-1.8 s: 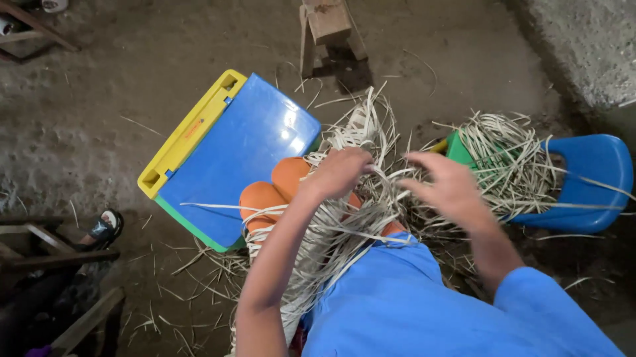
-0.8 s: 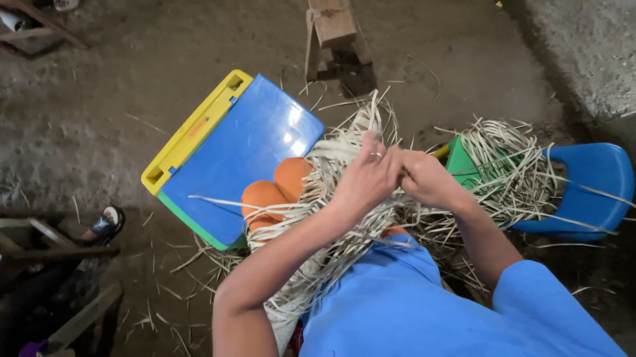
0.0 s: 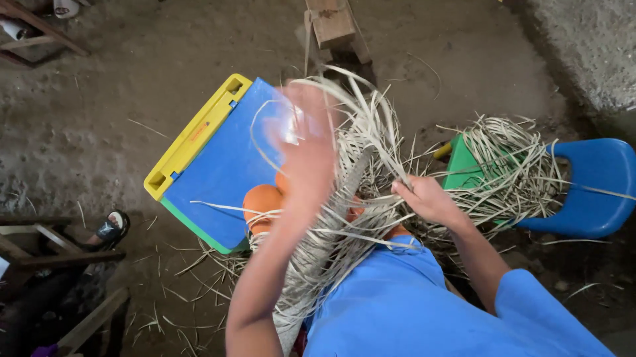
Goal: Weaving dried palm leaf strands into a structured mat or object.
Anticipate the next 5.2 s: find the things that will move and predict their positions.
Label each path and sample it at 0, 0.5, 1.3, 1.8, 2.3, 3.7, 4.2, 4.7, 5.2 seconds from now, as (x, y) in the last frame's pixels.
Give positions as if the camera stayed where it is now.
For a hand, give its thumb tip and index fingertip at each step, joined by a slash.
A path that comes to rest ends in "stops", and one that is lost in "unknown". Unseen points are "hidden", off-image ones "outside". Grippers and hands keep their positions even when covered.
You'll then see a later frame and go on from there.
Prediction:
left hand: (314, 142)/(314, 103) (318, 119)/(326, 119) (403, 198)/(389, 184) (224, 7)/(233, 12) (322, 155)/(331, 155) (351, 172)/(348, 170) (83, 141)/(87, 134) (261, 248)/(265, 240) (74, 340)/(87, 310)
right hand: (396, 187)/(403, 201) (393, 184)/(397, 185) (382, 205)/(387, 200) (381, 211)/(390, 220) (360, 194)/(359, 191) (352, 183)/(349, 178) (353, 189)/(350, 186) (356, 195)/(353, 192) (357, 198)/(352, 192)

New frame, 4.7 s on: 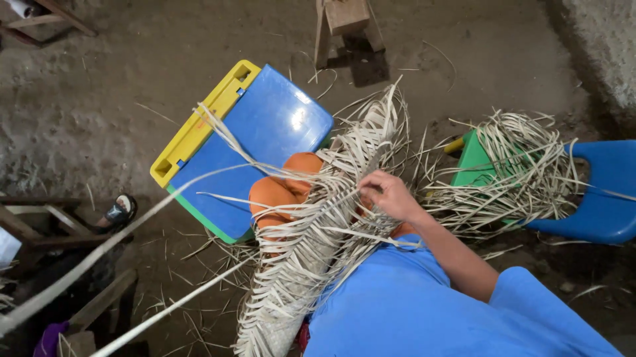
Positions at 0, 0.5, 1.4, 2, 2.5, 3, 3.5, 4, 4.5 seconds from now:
partly woven palm leaf mat with loose strands: (324, 218) (325, 219) (333, 215) (336, 213) (334, 211) (327, 220) stops
left hand: (262, 248)/(266, 240) (76, 336)/(88, 305) (352, 190)/(345, 167) (362, 73)/(363, 73) outside (325, 185)/(322, 190) (362, 187)/(359, 184) (192, 217)/(190, 222) (286, 202)/(281, 213)
right hand: (361, 192)/(358, 190) (361, 196)/(357, 190) (474, 107)/(470, 103) (370, 136)/(365, 129) (376, 118)/(373, 122) (369, 167)/(366, 164) (358, 183)/(354, 182) (354, 184)/(356, 184) (342, 168)/(336, 170)

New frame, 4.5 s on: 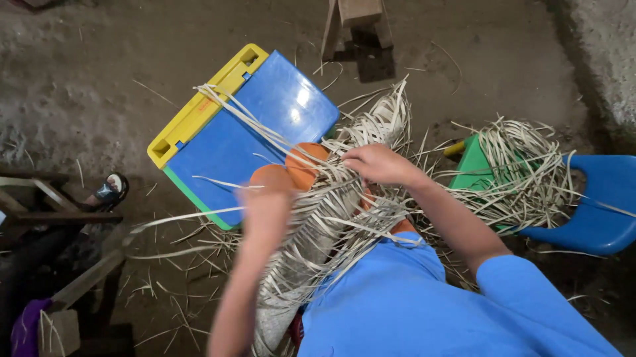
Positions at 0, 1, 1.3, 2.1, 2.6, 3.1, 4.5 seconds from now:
left hand: (290, 192)/(285, 202) (327, 189)/(325, 190) (323, 188)/(319, 187) (317, 190)/(319, 193) (330, 188)/(326, 192) (331, 189)/(328, 191) (331, 187)/(333, 187)
right hand: (350, 162)/(343, 163) (358, 92)/(352, 91) (391, 54)/(416, 34) (328, 183)/(332, 180) (336, 199)/(335, 199) (344, 197)/(341, 202) (342, 179)/(341, 181)

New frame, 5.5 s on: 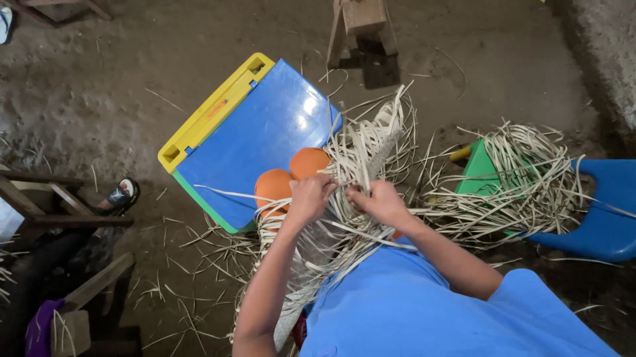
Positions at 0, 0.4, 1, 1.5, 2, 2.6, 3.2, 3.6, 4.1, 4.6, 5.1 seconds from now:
right hand: (349, 197)/(351, 206) (345, 197)/(345, 199) (342, 174)/(359, 184) (347, 177)/(351, 176) (346, 199)/(348, 196) (350, 193)/(350, 191) (346, 195)/(348, 202) (344, 170)/(368, 187) (357, 187)/(358, 187) (350, 204)/(351, 197) (368, 182)/(369, 175)

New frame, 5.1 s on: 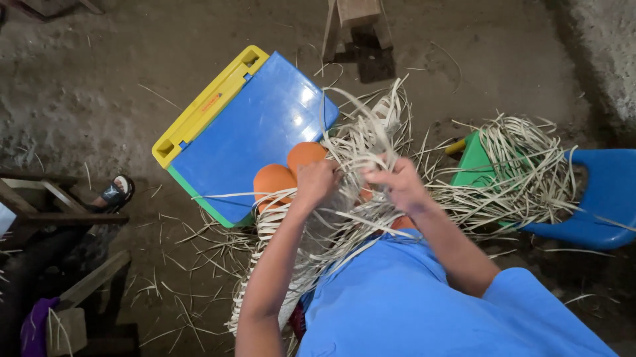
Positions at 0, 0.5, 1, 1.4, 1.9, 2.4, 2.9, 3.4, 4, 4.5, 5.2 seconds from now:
right hand: (364, 175)/(365, 168) (347, 188)/(347, 195) (355, 152)/(359, 154) (351, 164)/(348, 161) (356, 193)/(356, 188) (359, 167)/(362, 157) (355, 180)/(354, 182) (357, 163)/(371, 171) (364, 182)/(361, 182) (373, 155)/(380, 153) (358, 178)/(359, 190)

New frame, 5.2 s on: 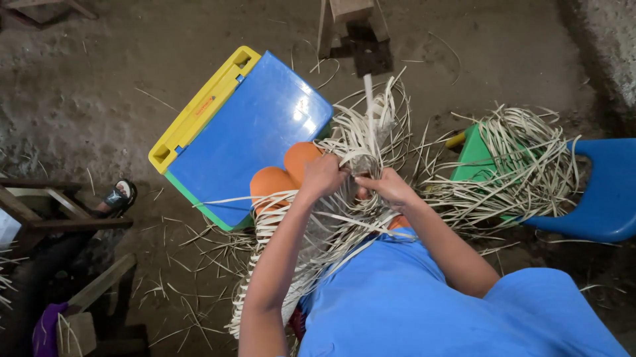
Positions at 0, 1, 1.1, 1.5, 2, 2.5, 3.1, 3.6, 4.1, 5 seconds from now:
partly woven palm leaf mat with loose strands: (324, 213) (323, 213) (323, 214) (322, 213) (325, 214) (325, 214) (326, 199) (327, 197) (331, 199) (334, 205)
left hand: (343, 173)/(341, 174) (341, 173)/(333, 171) (338, 173)/(333, 173) (346, 169)/(342, 172) (356, 158)/(349, 161) (355, 143)/(365, 162) outside/(616, 230) (422, 192)/(417, 184) (403, 221)/(391, 186) (349, 161)/(365, 152)
right hand: (353, 179)/(355, 191) (361, 155)/(362, 155) (367, 165)/(368, 167) (358, 187)/(357, 190) (369, 171)/(371, 150) (375, 177)/(372, 182) (383, 168)/(379, 166) (366, 162)/(368, 177) (365, 176)/(375, 179) (495, 252)/(445, 207)

